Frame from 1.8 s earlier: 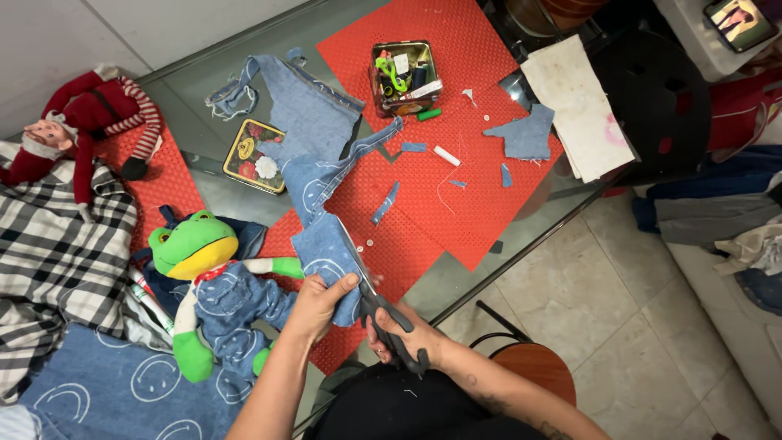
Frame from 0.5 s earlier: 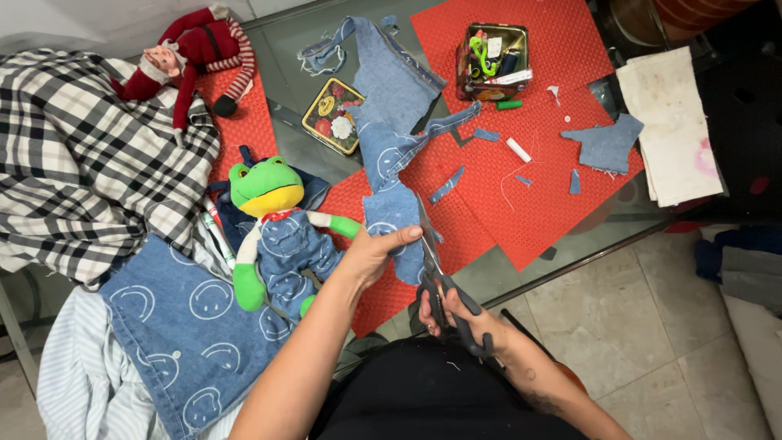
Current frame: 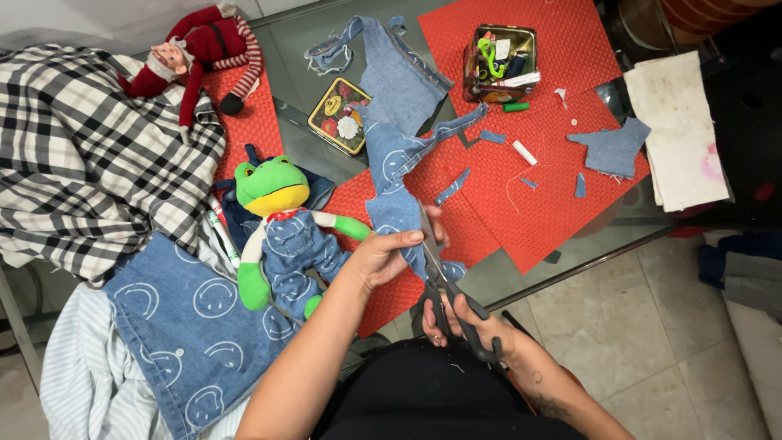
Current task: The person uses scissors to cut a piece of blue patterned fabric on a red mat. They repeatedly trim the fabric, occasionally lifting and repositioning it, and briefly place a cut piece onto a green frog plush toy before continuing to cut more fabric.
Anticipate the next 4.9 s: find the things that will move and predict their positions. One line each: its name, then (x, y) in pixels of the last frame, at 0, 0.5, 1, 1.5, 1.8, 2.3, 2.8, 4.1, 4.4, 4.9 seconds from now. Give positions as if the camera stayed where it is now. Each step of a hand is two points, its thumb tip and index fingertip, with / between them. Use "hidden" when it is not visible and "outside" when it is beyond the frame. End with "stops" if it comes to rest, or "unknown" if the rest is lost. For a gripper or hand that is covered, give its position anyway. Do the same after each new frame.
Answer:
left hand: (421, 236)/(437, 213) (424, 244)/(422, 225) (426, 248)/(425, 228) (434, 254)/(438, 252) (435, 251)/(439, 249) (417, 218)/(417, 212) (408, 212)/(406, 201) (416, 229)/(423, 220) (422, 235)/(416, 215) (426, 239)/(426, 226)
right hand: (466, 295)/(432, 322) (470, 293)/(434, 318) (465, 292)/(423, 315) (461, 288)/(415, 310) (459, 286)/(422, 311) (436, 288)/(427, 296) (458, 293)/(422, 307) (455, 296)/(426, 312) (461, 293)/(426, 313) (456, 288)/(422, 311)

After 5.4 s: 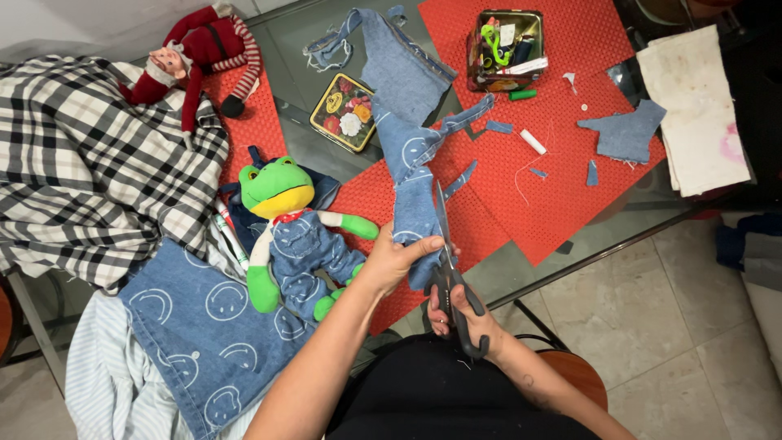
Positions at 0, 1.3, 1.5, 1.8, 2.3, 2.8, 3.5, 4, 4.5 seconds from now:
large black-handled scissors: (450, 274) (447, 268) (448, 264) (451, 266) (525, 226) (539, 231) stops
narrow denim strip with white marks: (461, 180) (461, 180) (461, 180) (461, 180) (461, 180) (461, 180) (461, 180) (461, 180) (464, 197)
left hand: (440, 243)/(439, 230) (427, 220)/(429, 212) (433, 226)/(434, 218) (427, 222)/(429, 217) (392, 203)/(403, 192) (406, 201)/(424, 200) (389, 179)/(384, 173) (412, 197)/(418, 210) (414, 201)/(418, 207)
right hand: (462, 285)/(431, 303) (469, 273)/(429, 296) (469, 272)/(435, 297) (458, 276)/(436, 290) (530, 252)/(551, 231) (424, 205)/(420, 197) (442, 200)/(427, 204) (443, 225)/(435, 223) (467, 190)/(480, 179)

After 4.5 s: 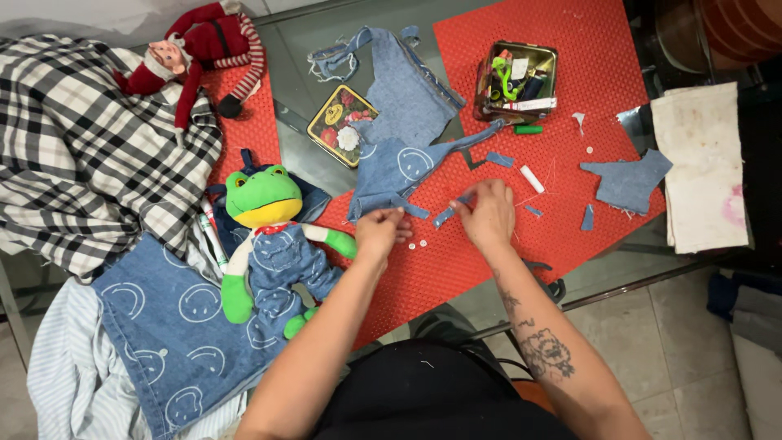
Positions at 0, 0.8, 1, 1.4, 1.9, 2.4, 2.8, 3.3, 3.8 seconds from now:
narrow denim strip with white marks: (450, 211) (421, 208) (420, 213) (417, 213) (412, 210) (410, 206) (407, 232) stops
left hand: (400, 208)/(403, 215) (415, 205)/(405, 200) (409, 205)/(400, 201) (402, 205)/(396, 199) (406, 203)/(399, 193) (395, 215)/(394, 231) (398, 215)/(415, 219) stops
right hand: (453, 204)/(468, 195) (428, 217)/(433, 213) (430, 219)/(432, 213) (429, 218)/(433, 212) (417, 219)/(423, 214) (420, 214)/(422, 207) (415, 236)/(417, 232) stops

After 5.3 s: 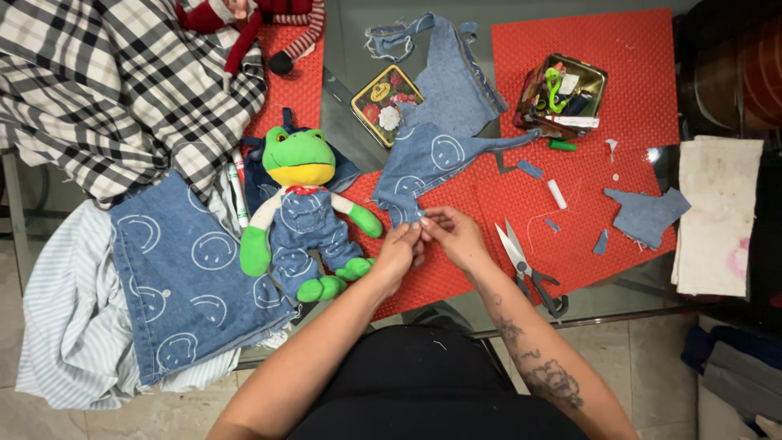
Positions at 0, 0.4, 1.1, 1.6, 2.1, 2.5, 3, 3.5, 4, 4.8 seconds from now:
large black-handled scissors: (525, 269) (525, 269) (525, 269) (525, 269) (521, 269) (524, 269) (534, 294) (484, 285) (476, 272) (472, 260)
ragged smiley-print denim piece: (437, 134) (438, 134) (436, 135) (437, 132) (438, 129) (455, 131) (454, 124) (457, 129) (458, 132) (448, 132)
narrow denim strip with white marks: (415, 220) (412, 227) (410, 217) (412, 200) (418, 186) (444, 184) (447, 167) (453, 176) (454, 183) hidden
left hand: (417, 222)/(426, 237) (401, 211)/(424, 239) (405, 216)/(422, 235) (412, 215)/(411, 215) (424, 203)/(426, 204) (446, 202)/(441, 204) (442, 186)/(443, 189) (447, 193)/(445, 198) (447, 204)/(446, 208) (459, 203)/(450, 207)
right hand: (423, 222)/(423, 215) (417, 219)/(418, 215) (415, 214)/(415, 207) (423, 211)/(433, 205) (514, 305)/(542, 279) (519, 300)/(550, 280) (559, 330)/(531, 310) (520, 326)/(469, 320) (508, 318)/(461, 306) (510, 308)/(451, 300)

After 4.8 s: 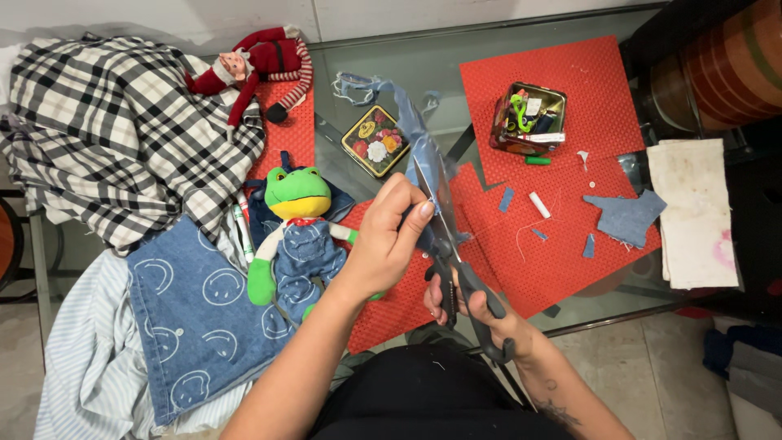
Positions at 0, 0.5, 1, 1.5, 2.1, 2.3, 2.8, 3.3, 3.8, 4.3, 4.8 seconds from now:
large black-handled scissors: (450, 259) (450, 260) (470, 235) (543, 261) (543, 269) stops
ragged smiley-print denim piece: (423, 153) (408, 148) (405, 156) (398, 107) stops
green frog plush in denim overalls: (304, 242) (304, 242) (304, 242) (304, 242) (304, 242) (304, 242) (304, 242) (304, 242) (303, 246) (296, 257) (291, 276)
narrow denim strip with white marks: hidden hidden hidden hidden (434, 223) (440, 260) (423, 279) (427, 269) (462, 252) stops
left hand: (430, 208)/(423, 214) (434, 205)/(424, 213) (453, 213)/(449, 213) (382, 38)/(376, 48) (443, 219)/(445, 223) (445, 254)/(449, 259) (408, 277)/(405, 275) (380, 290)/(375, 289) (300, 248)/(285, 236) (286, 241)/(291, 245) (287, 246)/(281, 242)
right hand: (486, 297)/(438, 301) (473, 291)/(439, 302) (469, 254)/(455, 264) (538, 285)/(558, 277) (495, 262)/(504, 248) (453, 259)/(451, 249) (445, 273)/(452, 270) (431, 268)/(439, 259) (315, 249)/(327, 223) (320, 268)/(317, 243) (312, 291)/(299, 284)

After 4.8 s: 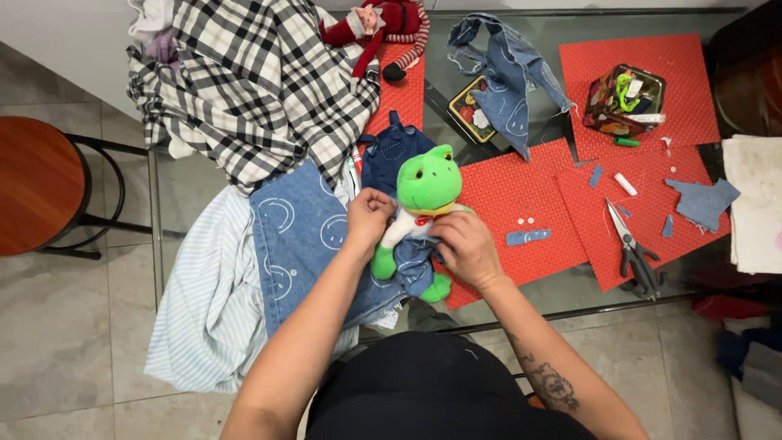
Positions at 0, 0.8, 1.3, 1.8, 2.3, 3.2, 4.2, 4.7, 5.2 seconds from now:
large black-handled scissors: (631, 247) (631, 247) (631, 247) (631, 247) (664, 250) (579, 242) (560, 247) (552, 245) (544, 244)
green frog plush in denim overalls: (419, 227) (471, 235) (475, 266) (487, 258) (497, 256) (499, 255) (489, 252) (491, 250) (492, 242)
left hand: (395, 205)/(389, 201) (476, 249)/(479, 233) (495, 249)/(486, 233) (494, 231)/(491, 224) (507, 230)/(492, 230) (509, 226)/(501, 221) (503, 218)/(496, 214) (503, 221)/(502, 214) (479, 228)/(496, 216)
right hand: (441, 243)/(435, 233) (475, 275)/(479, 230) (489, 274)/(477, 246) (611, 254)/(634, 248) (646, 285)/(665, 272) (563, 282)/(550, 262) (540, 279)/(542, 270) (537, 274)/(528, 271) (534, 275)/(527, 273)

